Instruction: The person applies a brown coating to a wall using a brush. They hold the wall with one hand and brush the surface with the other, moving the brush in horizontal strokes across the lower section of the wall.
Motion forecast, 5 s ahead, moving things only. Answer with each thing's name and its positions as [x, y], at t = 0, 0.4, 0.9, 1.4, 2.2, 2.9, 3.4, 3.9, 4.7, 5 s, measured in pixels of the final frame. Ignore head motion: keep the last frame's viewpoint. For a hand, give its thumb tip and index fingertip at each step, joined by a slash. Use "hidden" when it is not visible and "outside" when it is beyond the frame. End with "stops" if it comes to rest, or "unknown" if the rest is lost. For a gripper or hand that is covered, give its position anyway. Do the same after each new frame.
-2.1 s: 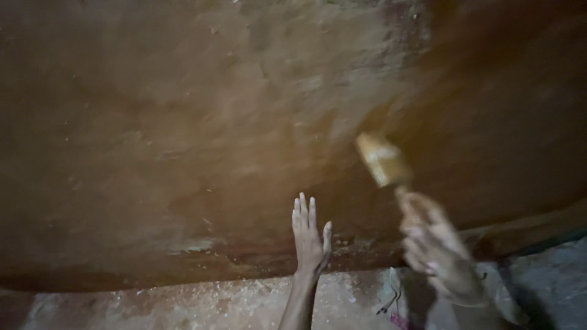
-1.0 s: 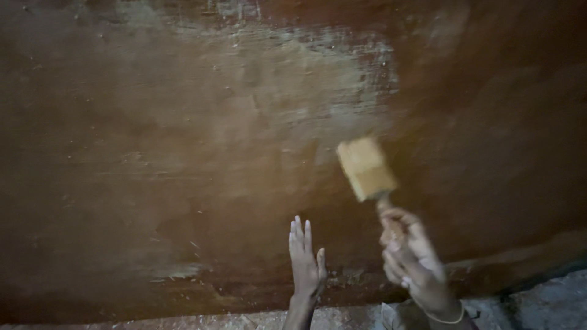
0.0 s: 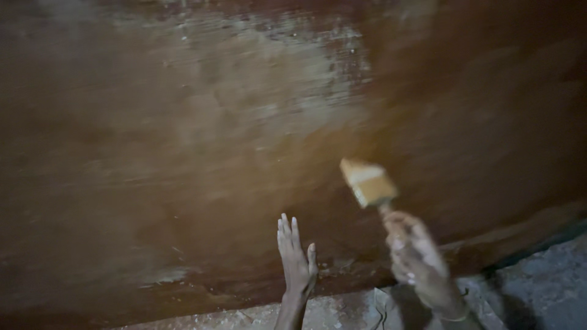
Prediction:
flat paintbrush with wooden handle: [373, 190] [369, 213] [405, 225] [462, 209] [514, 187] outside [371, 214] [583, 165] [537, 161] [475, 176]
left hand: [313, 242]/[292, 218] [329, 242]/[308, 216] [353, 247]/[334, 221] [349, 252]/[331, 226] [354, 249]/[333, 222] [344, 244]/[324, 221] [352, 243]/[333, 217] stops
right hand: [395, 240]/[390, 214] [376, 245]/[376, 229] [420, 253]/[414, 237] [454, 237]/[464, 221] [508, 219]/[513, 210] [564, 209]/[570, 181] [412, 259]/[394, 233] [562, 205]/[566, 181] [541, 216]/[539, 186] [467, 225]/[473, 201]

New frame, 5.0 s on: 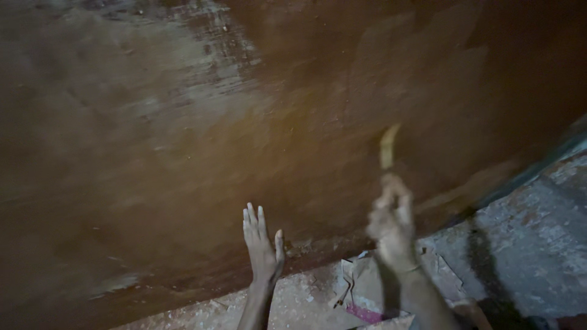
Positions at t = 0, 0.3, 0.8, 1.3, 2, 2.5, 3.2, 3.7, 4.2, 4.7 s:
flat paintbrush with wooden handle: [387, 156] [311, 204] [472, 155] [337, 202] [323, 225] [446, 188] [394, 208] [309, 230] [404, 204] [305, 221]
left hand: [280, 229]/[258, 207] [282, 226]/[259, 205] [279, 226]/[256, 205] [279, 224]/[255, 204] [279, 223]/[255, 204] [279, 226]/[256, 205] [275, 226]/[251, 205] stops
right hand: [379, 204]/[388, 180] [340, 241]/[331, 219] [447, 194]/[458, 174] [361, 237]/[357, 220] [347, 248]/[341, 231] [425, 208]/[434, 199] [380, 220]/[387, 213] [315, 256]/[318, 232] [389, 217]/[404, 209] [321, 255]/[324, 230]

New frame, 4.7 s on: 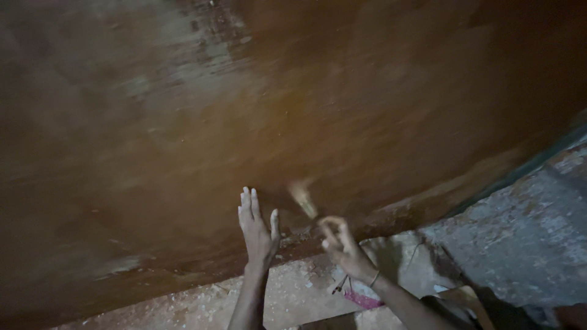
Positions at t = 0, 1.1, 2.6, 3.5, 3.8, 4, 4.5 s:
flat paintbrush with wooden handle: [307, 205] [324, 185] [417, 165] [241, 245] [312, 220] [238, 241] [315, 223]
left hand: [276, 209]/[252, 188] [281, 210]/[256, 188] [282, 212]/[257, 189] [274, 251]/[269, 244] [322, 248]/[311, 230] [261, 247]/[243, 241] [315, 244]/[299, 223]
right hand: [323, 239]/[326, 214] [348, 223]/[345, 195] [404, 192]/[415, 175] [347, 211]/[363, 175] [351, 210]/[358, 173] [352, 209]/[357, 173] [332, 203]/[343, 170]

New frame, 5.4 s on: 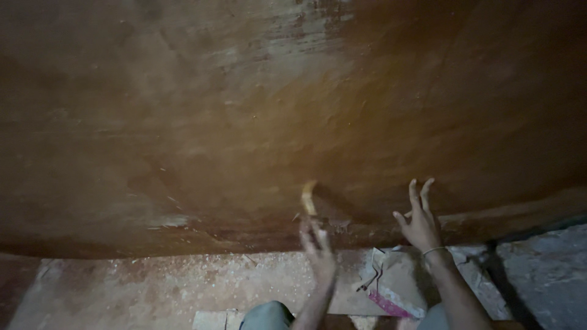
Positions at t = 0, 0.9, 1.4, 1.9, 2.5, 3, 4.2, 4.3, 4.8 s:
flat paintbrush with wooden handle: [308, 204] [254, 206] [362, 217] [272, 214] [306, 220] [360, 212] [246, 210] [279, 199] [281, 200]
left hand: [321, 229]/[301, 220] [279, 225]/[261, 215] [359, 235]/[352, 214] [290, 219]/[277, 214] [317, 225]/[304, 220] [366, 237]/[360, 221] [275, 223]/[256, 215] [296, 220]/[281, 207] [302, 228]/[286, 215]

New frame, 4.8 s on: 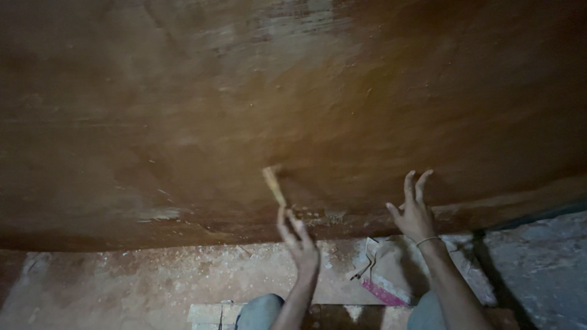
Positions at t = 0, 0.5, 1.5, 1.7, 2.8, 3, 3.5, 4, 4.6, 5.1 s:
flat paintbrush with wooden handle: [277, 191] [343, 203] [351, 210] [295, 218] [278, 202] [363, 208] [291, 204] [374, 203] [241, 204] [339, 193]
left hand: [298, 219]/[282, 206] [347, 230]/[336, 208] [361, 225]/[353, 208] [304, 219]/[290, 211] [299, 210]/[273, 202] [364, 239]/[354, 213] [320, 223]/[291, 210] [368, 234]/[361, 203] [278, 214]/[253, 208] [339, 223]/[329, 199]

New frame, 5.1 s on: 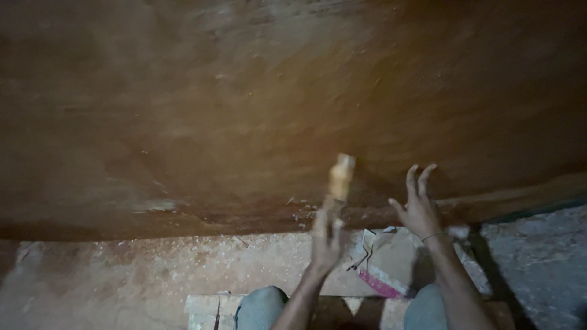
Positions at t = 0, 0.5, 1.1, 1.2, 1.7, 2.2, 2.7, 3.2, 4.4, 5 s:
flat paintbrush with wooden handle: [339, 186] [258, 186] [330, 192] [310, 192] [306, 194] [322, 198] [307, 194] [264, 203] [303, 181] [225, 200]
left hand: [338, 217]/[329, 192] [282, 200]/[258, 190] [334, 219]/[325, 199] [318, 215]/[298, 197] [328, 216]/[310, 199] [333, 221]/[326, 203] [324, 215]/[308, 196] [287, 215]/[264, 207] [316, 207]/[307, 194] [255, 206]/[233, 203]
right hand: [386, 197]/[416, 156] [385, 197]/[413, 155] [381, 193]/[413, 151] [384, 195]/[413, 153] [382, 194]/[414, 153] [375, 191]/[412, 149] [369, 190]/[408, 148] [371, 191]/[406, 148] [372, 195]/[406, 150] [371, 196]/[404, 151]

